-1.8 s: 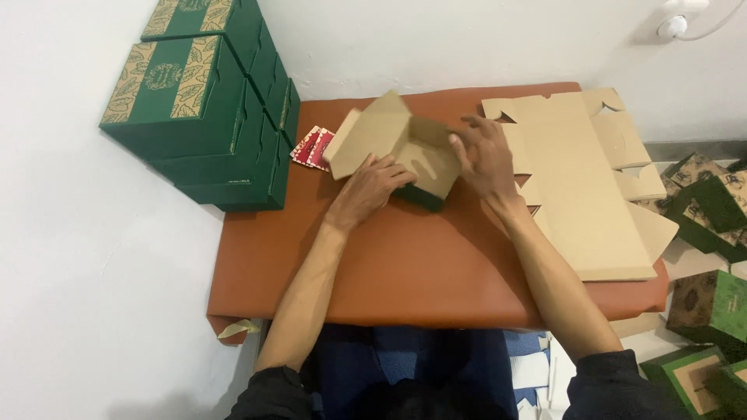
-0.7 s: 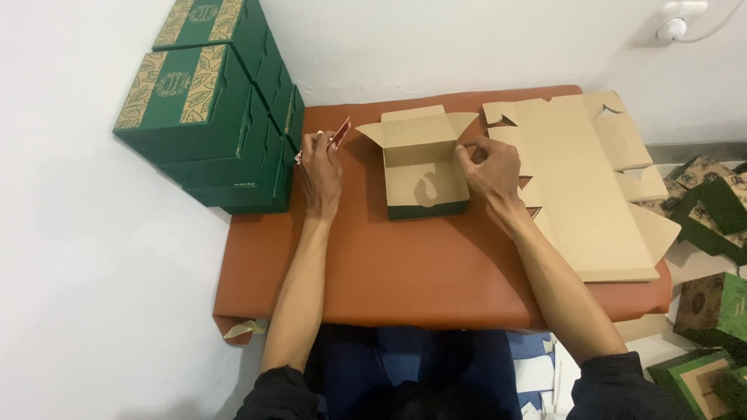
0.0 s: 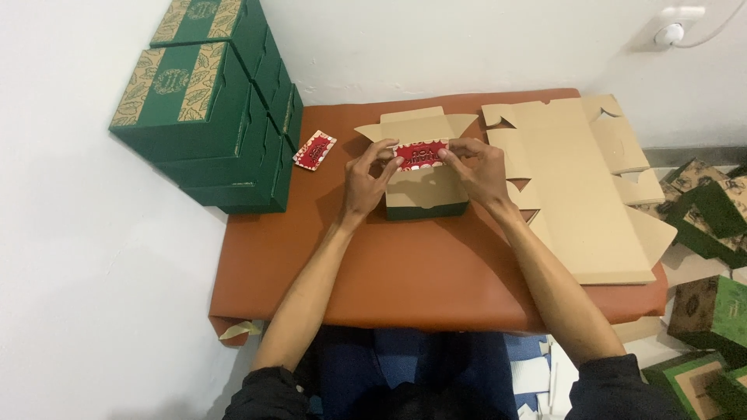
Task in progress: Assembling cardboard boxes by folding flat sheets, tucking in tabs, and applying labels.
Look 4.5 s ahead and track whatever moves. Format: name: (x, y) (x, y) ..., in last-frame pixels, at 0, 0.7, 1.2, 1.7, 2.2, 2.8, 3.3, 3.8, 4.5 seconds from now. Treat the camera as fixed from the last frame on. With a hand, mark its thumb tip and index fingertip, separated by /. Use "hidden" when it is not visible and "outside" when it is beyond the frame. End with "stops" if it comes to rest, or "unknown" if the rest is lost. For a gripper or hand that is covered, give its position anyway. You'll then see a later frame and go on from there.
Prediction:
green patterned cardboard box: (424, 178) (419, 177) (416, 184) (414, 168) (417, 168) (419, 165) (420, 166) (417, 163) (414, 162)
red printed card: (421, 155) (409, 183) (409, 183) (409, 183) (409, 183) (409, 183) (409, 183) hidden hidden
left hand: (400, 158)/(398, 141) (377, 147)/(372, 121) (374, 144)/(345, 114) (372, 146)/(372, 141) (374, 154)/(384, 131) (384, 160)/(386, 135) (389, 164)/(387, 136) (374, 182)/(386, 147) (389, 183)/(400, 158)
right hand: (441, 152)/(441, 145) (455, 146)/(462, 121) (468, 133)/(486, 102) (464, 140)/(464, 135) (464, 144)/(457, 124) (450, 155)/(453, 136) (450, 151)/(455, 135) (445, 175)/(451, 143) (441, 181)/(437, 151)

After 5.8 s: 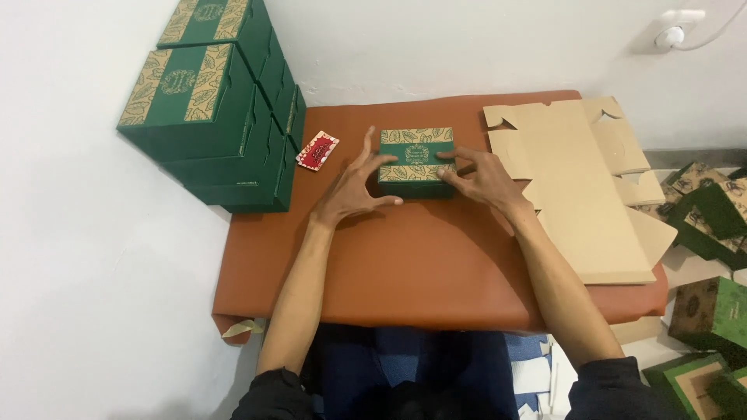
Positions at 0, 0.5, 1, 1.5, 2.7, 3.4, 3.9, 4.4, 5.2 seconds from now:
green patterned cardboard box: (417, 161) (415, 161) (398, 161) (268, 265) (238, 247) stops
die-cut cardboard box sheet: (572, 186) (572, 186) (572, 186) (572, 186) (572, 188) (578, 184) (480, 129) (421, 168) (420, 164)
left hand: (404, 205)/(401, 158) (408, 202)/(392, 138) (402, 208)/(370, 147) (301, 305)/(230, 282) (512, 202)/(501, 193) (517, 176)/(508, 177) (416, 142)/(407, 139) (368, 168)/(364, 158) (371, 170)/(366, 161)
right hand: (439, 176)/(437, 157) (435, 188)/(434, 158) (433, 172)/(430, 156) (314, 274)/(294, 250) (627, 183)/(652, 185) (649, 162)/(672, 163) (545, 137)/(561, 129) (462, 168)/(477, 154) (454, 172)/(453, 160)

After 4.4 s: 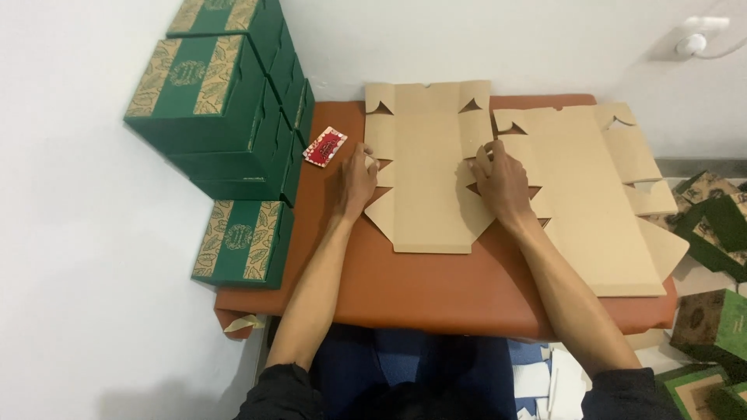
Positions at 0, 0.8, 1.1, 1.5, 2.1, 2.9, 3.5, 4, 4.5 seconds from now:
left hand: (374, 165)/(370, 154) (377, 167)/(372, 157) (368, 151)/(355, 155) (379, 158)/(375, 196) (415, 223)/(415, 209) (380, 220)/(392, 210) (413, 251)/(410, 225) (419, 243)/(411, 227) (416, 204)/(412, 194)
right hand: (470, 166)/(486, 152) (462, 171)/(461, 158) (450, 213)/(449, 209) (448, 217)/(449, 209) (446, 218)/(449, 209) (468, 211)/(472, 207) (443, 252)/(445, 219) (440, 238)/(448, 215) (456, 192)/(470, 159)

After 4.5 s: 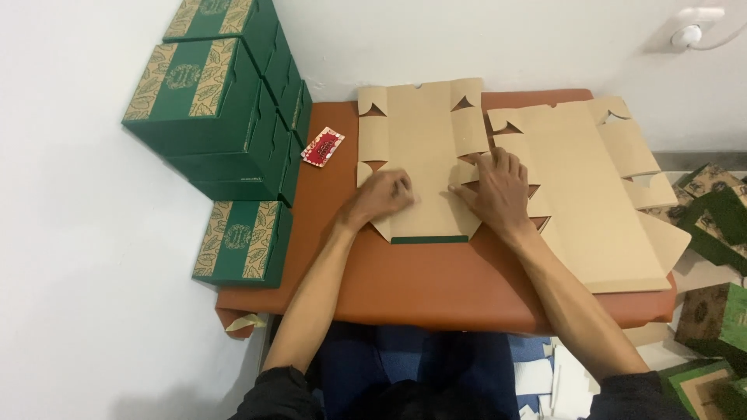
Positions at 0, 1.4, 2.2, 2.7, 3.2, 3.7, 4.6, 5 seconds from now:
left hand: (415, 203)/(411, 194) (398, 184)/(391, 165) (399, 177)/(395, 136) (406, 215)/(411, 203) (405, 188)/(408, 181) (404, 176)/(370, 126) (411, 157)/(407, 138) (423, 179)/(420, 154)
right hand: (455, 192)/(469, 159) (444, 190)/(439, 172) (450, 185)/(431, 162) (463, 177)/(469, 175) (484, 196)/(467, 176) (490, 157)/(497, 150) (443, 176)/(436, 159) (433, 183)/(435, 165)

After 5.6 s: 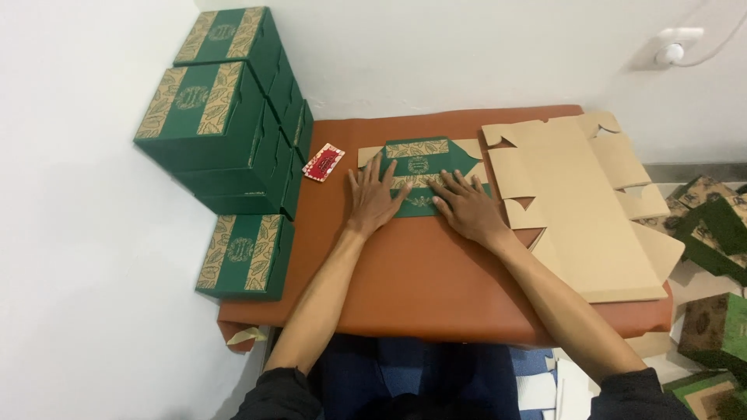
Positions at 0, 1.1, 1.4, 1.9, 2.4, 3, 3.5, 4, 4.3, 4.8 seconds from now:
die-cut cardboard box sheet: (420, 181) (417, 182) (418, 183) (412, 183) (415, 185) (420, 185) (419, 188) (420, 189) (419, 195) (420, 197)
left hand: (410, 183)/(396, 161) (407, 179)/(378, 143) (400, 166)/(378, 142) (399, 167)/(377, 136) (401, 169)/(382, 140) (406, 180)/(387, 139) (388, 192)/(381, 181) (382, 210)/(400, 199) (372, 229)/(400, 212) (393, 225)/(402, 210)
right hand: (432, 197)/(428, 183) (449, 192)/(442, 173) (446, 192)/(457, 166) (442, 194)/(465, 152) (442, 195)/(456, 152) (444, 190)/(473, 153) (450, 193)/(463, 187) (481, 214)/(441, 204) (489, 216)/(441, 208) (473, 238)/(445, 209)

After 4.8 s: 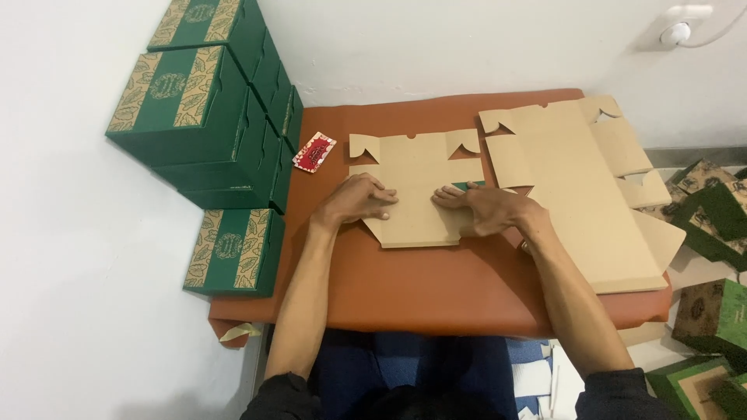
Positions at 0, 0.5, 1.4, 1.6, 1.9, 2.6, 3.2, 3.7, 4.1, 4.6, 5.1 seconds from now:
die-cut cardboard box sheet: (417, 188) (416, 188) (401, 186) (395, 190) (402, 204) (409, 185) (410, 178) (411, 174) stops
left hand: (389, 217)/(398, 200) (395, 211)/(396, 193) (404, 210)/(383, 182) (413, 214)/(385, 176) (399, 221)/(403, 181) (372, 167)/(384, 141) (377, 174)/(386, 147) (407, 218)/(411, 186) (410, 233)/(411, 201) (407, 243)/(412, 204) (377, 176)/(367, 202)
right hand: (472, 230)/(442, 199) (427, 213)/(433, 209) (414, 218)/(430, 196) (412, 227)/(424, 215) (430, 221)/(423, 209) (434, 209)/(465, 177) (448, 187)/(453, 158) (437, 215)/(430, 194) (434, 243)/(432, 212) (443, 189)/(438, 177) (426, 231)/(428, 226)

